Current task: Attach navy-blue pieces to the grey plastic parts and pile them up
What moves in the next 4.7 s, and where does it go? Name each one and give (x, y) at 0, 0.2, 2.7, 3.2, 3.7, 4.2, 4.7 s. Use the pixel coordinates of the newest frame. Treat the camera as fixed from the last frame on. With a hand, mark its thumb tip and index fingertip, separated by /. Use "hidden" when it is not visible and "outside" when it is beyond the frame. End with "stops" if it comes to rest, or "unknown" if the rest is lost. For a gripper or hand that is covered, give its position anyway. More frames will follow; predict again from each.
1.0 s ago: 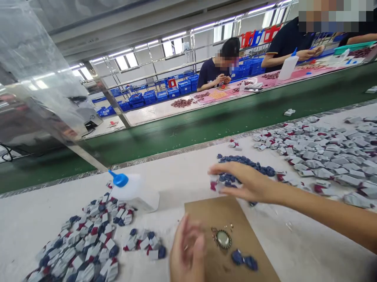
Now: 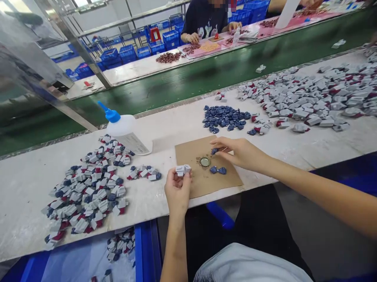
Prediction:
navy-blue plastic piece: (215, 150) (205, 159) hidden hidden hidden hidden hidden
grey plastic part with maroon tip: (261, 68) (261, 68) (218, 74) (212, 62) (220, 154) (175, 166) (168, 166)
right hand: (218, 152)/(210, 147) (209, 160)/(206, 162) (215, 79)/(218, 76) (204, 76)/(204, 74) (217, 168)/(212, 152) (230, 128)/(228, 125) (229, 138)/(223, 138)

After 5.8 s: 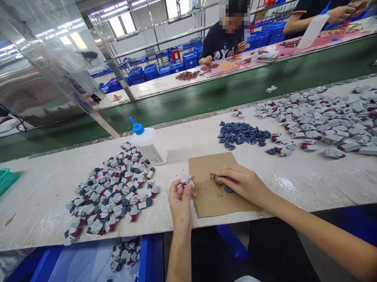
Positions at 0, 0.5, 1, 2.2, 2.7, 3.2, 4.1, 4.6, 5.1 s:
grey plastic part with maroon tip: (187, 181) (185, 181) (202, 192) (164, 190) hidden hidden hidden hidden hidden
navy-blue plastic piece: (217, 179) (217, 179) (218, 183) (168, 184) (159, 179) hidden hidden hidden hidden
grey plastic part with maroon tip: (272, 89) (272, 89) (272, 89) (272, 89) (224, 99) (218, 145) hidden hidden hidden
left hand: (189, 183)/(185, 181) (188, 184)/(182, 181) (210, 193)/(201, 190) (174, 185)/(164, 175) (173, 181)/(165, 173) (214, 162)/(208, 160) unknown
right hand: (221, 178)/(216, 178) (227, 180)/(217, 181) (222, 185)/(217, 181) (242, 134)/(233, 129) (223, 101)/(225, 98) (221, 163)/(205, 150) (243, 147)/(236, 147) (223, 169)/(216, 167) (227, 179)/(216, 178)

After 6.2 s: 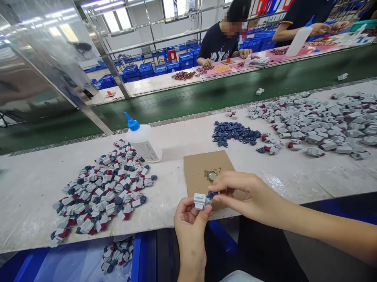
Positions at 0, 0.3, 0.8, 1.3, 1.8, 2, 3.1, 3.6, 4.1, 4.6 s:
grey plastic part with maroon tip: (201, 201) (205, 205) (207, 206) (222, 208) (226, 202) (222, 199) (201, 195) hidden hidden hidden
navy-blue plastic piece: (211, 195) (213, 204) (216, 206) (227, 213) (233, 211) (227, 207) (207, 199) hidden hidden hidden
grey plastic part with maroon tip: (260, 91) (260, 91) (260, 91) (260, 91) (260, 91) (260, 91) (260, 91) (207, 97) (202, 99) (209, 167)
left hand: (209, 202)/(200, 201) (211, 207)/(202, 204) (210, 211)/(203, 205) (221, 221)/(208, 214) (225, 223)/(208, 212) (222, 219)/(207, 210) (200, 204)/(192, 202) unknown
right hand: (216, 197)/(210, 195) (218, 205)/(216, 207) (225, 206)/(220, 216) (234, 219)/(232, 220) (243, 219)/(241, 219) (235, 212)/(233, 214) (206, 194)/(204, 196) (206, 103)/(207, 99) (199, 115)/(197, 106) (227, 146)/(225, 145)

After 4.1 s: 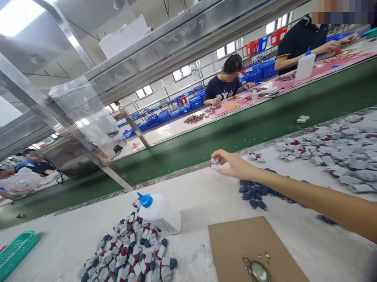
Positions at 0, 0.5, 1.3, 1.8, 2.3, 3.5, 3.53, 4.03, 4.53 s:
grey plastic part with maroon tip: (216, 164) hidden outside outside outside outside outside hidden hidden
navy-blue plastic piece: hidden hidden hidden (259, 271) outside outside outside (172, 264) hidden
grey plastic part with maroon tip: (303, 119) (303, 119) (303, 119) (303, 119) (303, 119) (303, 119) (303, 119) (303, 119) (215, 171)
left hand: (171, 239)/(169, 224) outside outside outside outside outside outside (178, 274)/(179, 263) unknown
right hand: (218, 169)/(213, 159) (268, 215)/(264, 210) (262, 262)/(267, 258) (265, 275)/(256, 270) outside outside outside (232, 150)/(235, 148) (218, 179)/(208, 167)

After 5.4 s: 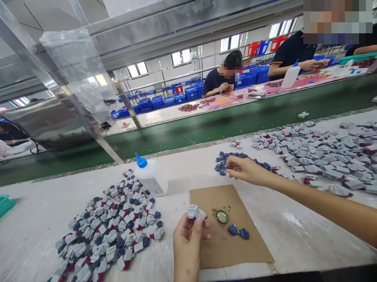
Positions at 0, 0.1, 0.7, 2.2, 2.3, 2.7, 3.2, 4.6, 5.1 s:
grey plastic part with maroon tip: (196, 212) (195, 215) (194, 239) outside (209, 250) (224, 247) (228, 246) hidden hidden
navy-blue plastic piece: (229, 168) (228, 173) (226, 212) hidden hidden (251, 227) (243, 236) hidden hidden
grey plastic part with maroon tip: (303, 114) (303, 114) (303, 114) (303, 114) (303, 114) (303, 114) (303, 114) (303, 114) (248, 93)
left hand: (203, 215)/(203, 213) (203, 218)/(203, 216) (201, 240)/(203, 236) outside/(178, 272) (219, 264)/(210, 249) (229, 251)/(221, 238) (232, 252)/(231, 240) unknown
right hand: (228, 171)/(226, 170) (227, 178)/(225, 177) (226, 208)/(223, 209) unknown

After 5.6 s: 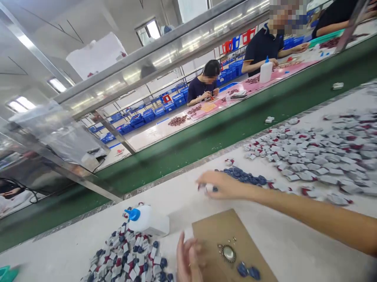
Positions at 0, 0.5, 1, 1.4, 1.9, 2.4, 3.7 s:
grey plastic part with maroon tip: (206, 187) outside outside outside outside outside outside
navy-blue plastic piece: hidden hidden (232, 239) (230, 245) (226, 261) outside outside
right hand: (209, 193)/(198, 184) (232, 196)/(232, 196) (230, 240)/(228, 237) (232, 250)/(222, 241) (228, 260)/(220, 256) outside/(216, 281) outside

